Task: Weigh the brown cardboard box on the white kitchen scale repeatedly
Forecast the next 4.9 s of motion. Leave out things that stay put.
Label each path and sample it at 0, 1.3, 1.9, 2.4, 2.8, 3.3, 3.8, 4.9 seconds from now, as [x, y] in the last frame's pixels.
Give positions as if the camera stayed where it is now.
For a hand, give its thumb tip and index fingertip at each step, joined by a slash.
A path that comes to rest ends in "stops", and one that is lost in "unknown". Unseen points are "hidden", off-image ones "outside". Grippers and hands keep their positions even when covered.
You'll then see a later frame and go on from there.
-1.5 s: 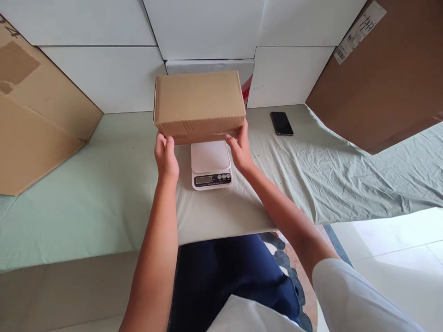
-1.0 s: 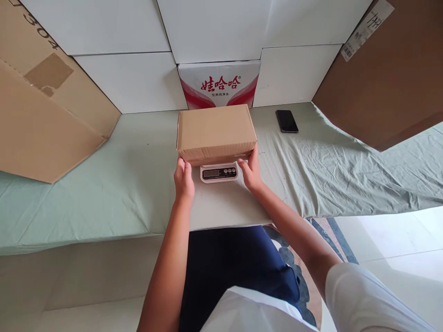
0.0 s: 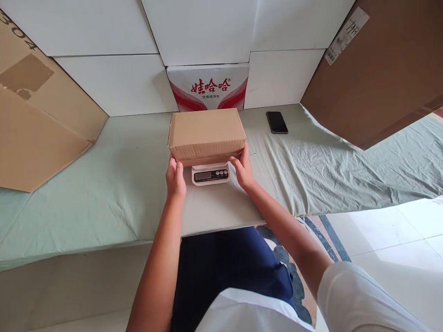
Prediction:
small brown cardboard box: [207, 136] [207, 136] [207, 136] [207, 136] [207, 137] [207, 137] [203, 99] [205, 119]
left hand: [180, 161]/[179, 148] [165, 161]/[162, 148] [167, 161]/[165, 148] [169, 161]/[166, 148] [173, 161]/[173, 146] [176, 164]/[175, 145] unknown
right hand: [230, 156]/[236, 137] [244, 146]/[248, 135] [243, 146]/[245, 135] [244, 146]/[242, 135] [242, 147]/[240, 135] [238, 152]/[241, 130] [234, 113]/[238, 91] [233, 125]/[240, 115]

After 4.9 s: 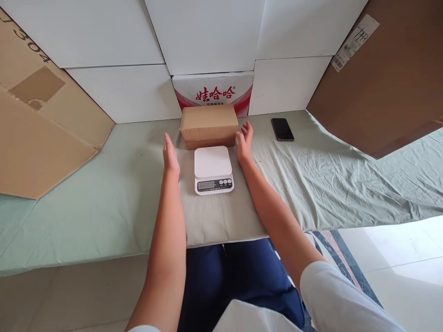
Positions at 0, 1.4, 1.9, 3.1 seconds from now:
small brown cardboard box: [209, 126] [203, 113] [210, 143] [212, 145]
right hand: [237, 133]/[244, 122] [233, 129]/[233, 110] [239, 168]/[240, 144] [243, 163]/[244, 141]

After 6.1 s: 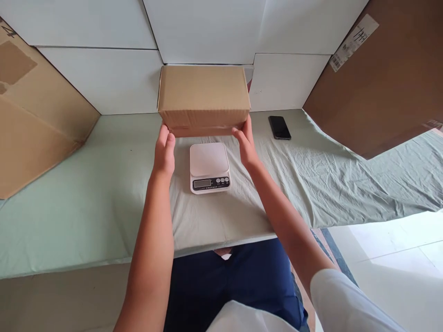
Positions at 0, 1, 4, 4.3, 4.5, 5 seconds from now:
small brown cardboard box: [204, 100] [206, 143] [203, 111] [205, 123] [208, 140] [207, 142]
left hand: [169, 140]/[177, 122] [176, 176]/[177, 156] [173, 130]/[180, 127] [167, 149]/[176, 137] [171, 172]/[178, 154] [170, 174]/[176, 155]
right hand: [233, 130]/[238, 107] [232, 166]/[238, 144] [223, 126]/[230, 109] [229, 145]/[235, 121] [234, 165]/[240, 140] [232, 165]/[238, 141]

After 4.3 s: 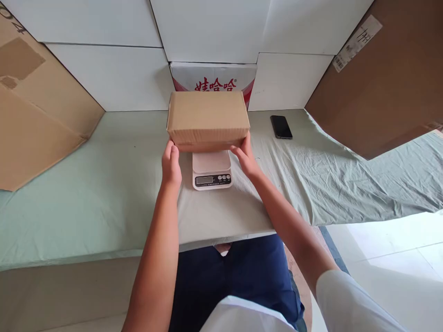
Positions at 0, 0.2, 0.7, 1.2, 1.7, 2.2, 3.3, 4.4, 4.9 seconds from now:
small brown cardboard box: [208, 120] [211, 136] [210, 139] [210, 139] [210, 139] [211, 140] [207, 118] [204, 106] [209, 138]
left hand: [172, 145]/[180, 134] [175, 167]/[182, 150] [174, 169]/[179, 151] [175, 170]/[180, 152] [173, 170]/[178, 150] [176, 172]/[182, 151] [172, 126]/[173, 122] [168, 130]/[175, 115] [166, 172]/[180, 149]
right hand: [231, 142]/[238, 119] [236, 162]/[242, 137] [234, 162]/[240, 138] [235, 162]/[240, 139] [239, 159]/[245, 137] [238, 160]/[242, 139] [232, 126]/[238, 115] [228, 128]/[232, 109] [233, 165]/[239, 138]

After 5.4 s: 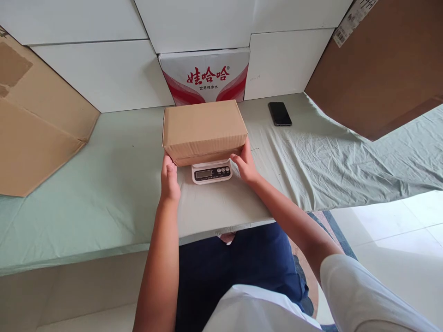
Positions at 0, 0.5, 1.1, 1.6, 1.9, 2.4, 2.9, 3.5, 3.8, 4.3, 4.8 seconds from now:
small brown cardboard box: [204, 132] [204, 132] [204, 132] [204, 132] [205, 129] [203, 106] [202, 111] [202, 112] [202, 111] [201, 108] [209, 127]
left hand: [167, 166]/[177, 144] [156, 165]/[159, 140] [166, 163]/[174, 142] [167, 165]/[178, 144] [172, 163]/[177, 143] [167, 116]/[176, 112] [163, 121]/[168, 115] [162, 121]/[168, 117] [168, 120]/[181, 119] [170, 119]/[179, 117] [171, 165]/[174, 139]
right hand: [231, 154]/[235, 129] [250, 140]/[256, 121] [242, 142]/[242, 125] [236, 145]/[232, 131] [237, 141]/[233, 126] [228, 111]/[227, 101] [228, 114]/[232, 106] [232, 114]/[236, 107] [224, 117]/[226, 108] [223, 114]/[225, 103] [236, 158]/[243, 128]

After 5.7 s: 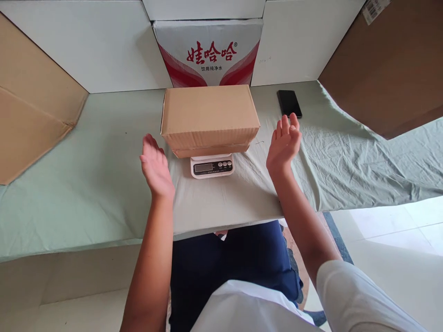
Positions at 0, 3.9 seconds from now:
small brown cardboard box: [210, 120] [200, 115]
left hand: [139, 156]/[149, 132] [139, 163]/[171, 133]

